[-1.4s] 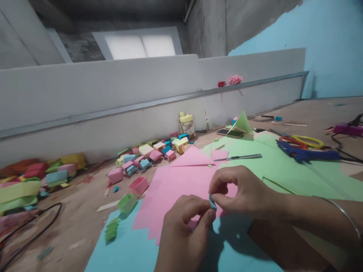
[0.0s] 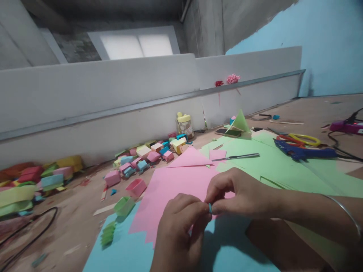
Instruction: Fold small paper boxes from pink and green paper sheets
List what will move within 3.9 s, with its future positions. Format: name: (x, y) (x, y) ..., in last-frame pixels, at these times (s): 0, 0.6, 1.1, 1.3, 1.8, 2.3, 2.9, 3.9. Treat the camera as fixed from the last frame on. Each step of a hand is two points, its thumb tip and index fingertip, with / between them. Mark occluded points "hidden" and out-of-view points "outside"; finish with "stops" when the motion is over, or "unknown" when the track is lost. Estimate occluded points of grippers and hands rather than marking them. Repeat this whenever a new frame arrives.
small blue paper strip: (210, 209) (203, 199) (202, 203) (201, 200) (200, 198) (204, 201) (202, 196) (204, 202)
left hand: (205, 214)/(212, 218) (197, 194)/(201, 195) (199, 200)/(200, 195) (196, 200)/(197, 192) (199, 202)/(198, 196) (202, 206)/(203, 199) (203, 203)/(200, 197) (206, 210)/(206, 200)
right hand: (214, 213)/(208, 209) (210, 204)/(210, 201) (207, 209)/(206, 210) (206, 204)/(207, 203) (204, 196)/(205, 205) (208, 202)/(208, 199) (209, 204)/(199, 202) (212, 207)/(211, 208)

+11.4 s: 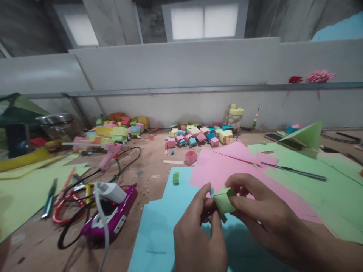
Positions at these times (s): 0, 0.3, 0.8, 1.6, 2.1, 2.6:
small blue paper strip: (218, 207) (219, 210) (222, 213) (224, 195) (229, 214) (230, 217)
small green paper box: (225, 200) (225, 201) (227, 203) (230, 187) (230, 200) (231, 202)
left hand: (214, 210)/(210, 187) (210, 211)/(208, 183) (209, 212)/(203, 181) (218, 202)/(207, 191) (226, 212)/(221, 206) (227, 213)/(223, 211)
right hand: (241, 203)/(230, 213) (241, 204)/(227, 209) (244, 205)/(235, 215) (230, 197)/(229, 203) (233, 214)/(228, 217) (235, 217)/(231, 220)

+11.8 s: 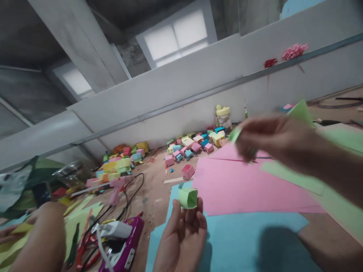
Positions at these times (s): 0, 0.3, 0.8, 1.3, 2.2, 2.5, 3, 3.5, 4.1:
small blue paper strip: hidden (192, 189) (199, 189) (203, 189) hidden hidden (202, 194) (198, 203) (207, 218)
small green paper box: (188, 198) (199, 199) (203, 200) (206, 202) (211, 199) (208, 199) (206, 201) (204, 204) (205, 204)
green accordion-folded paper strip: (235, 136) (203, 198) (215, 183) hidden hidden hidden hidden hidden (206, 203)
left hand: (183, 203)/(187, 198) (196, 204)/(201, 199) (204, 207)/(206, 201) (206, 206)/(208, 198) (211, 207)/(214, 203) (207, 207)/(210, 200) (205, 207)/(206, 200) (202, 207)/(204, 204) (204, 210)/(208, 203)
right hand: (229, 147)/(226, 153) (208, 205)/(206, 209) (213, 198)/(211, 207) (212, 197)/(212, 202) (214, 203)/(219, 206) (214, 207)/(217, 207) (213, 213)/(220, 213) (212, 216)/(219, 216) (217, 206)/(211, 205)

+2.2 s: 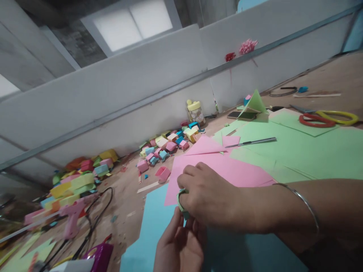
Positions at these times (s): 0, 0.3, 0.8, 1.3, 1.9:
small blue paper strip: hidden hidden (174, 199) (169, 210) (180, 223)
small green paper box: (183, 202) (181, 202) (179, 205) (176, 209) (177, 208)
left hand: (185, 209)/(184, 205) (181, 210)/(181, 203) (178, 211)/(178, 203) (174, 212)/(175, 209) (177, 215)/(179, 207)
right hand: (185, 205)/(190, 206) (184, 210)/(188, 209) (184, 216)/(192, 213) (182, 221)/(190, 218) (187, 208)/(180, 209)

